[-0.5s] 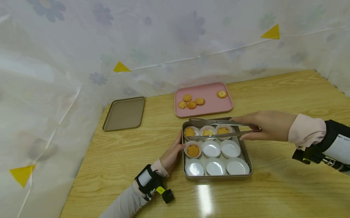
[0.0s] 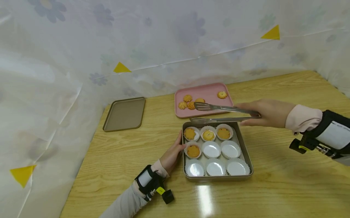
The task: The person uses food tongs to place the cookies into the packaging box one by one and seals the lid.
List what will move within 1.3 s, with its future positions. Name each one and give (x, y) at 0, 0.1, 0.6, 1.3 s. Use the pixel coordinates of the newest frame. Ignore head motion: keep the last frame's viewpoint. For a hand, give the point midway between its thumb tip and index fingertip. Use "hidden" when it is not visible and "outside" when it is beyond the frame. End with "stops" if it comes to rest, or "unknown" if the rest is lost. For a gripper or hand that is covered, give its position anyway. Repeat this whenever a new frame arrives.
metal food tongs: (226, 114) (226, 111) (226, 102) hidden
right hand: (239, 116) (239, 113) (238, 105) unknown

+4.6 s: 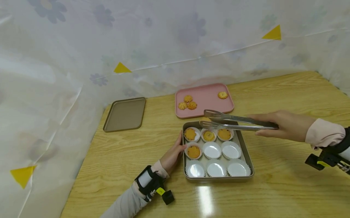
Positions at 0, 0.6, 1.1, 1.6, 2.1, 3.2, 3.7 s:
metal food tongs: (240, 123) (243, 139) (245, 144) (244, 145) (242, 145) (242, 134) hidden
smooth round golden cookie: (205, 123) (208, 139) (211, 147) (211, 148) (211, 149) stops
right hand: (254, 126) (258, 141) (259, 146) (258, 146) (256, 146) (256, 136) unknown

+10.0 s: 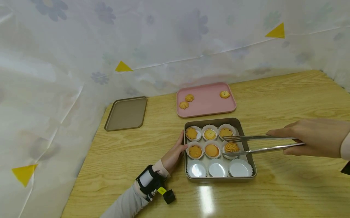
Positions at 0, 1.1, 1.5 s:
metal food tongs: (264, 144) (255, 125) hidden
right hand: (278, 145) (268, 126) unknown

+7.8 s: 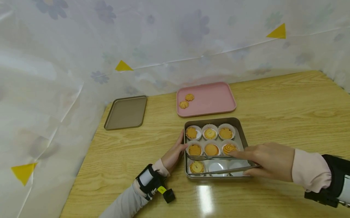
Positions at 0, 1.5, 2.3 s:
metal food tongs: (224, 165) (228, 137) (224, 112)
right hand: (238, 165) (242, 139) (238, 114)

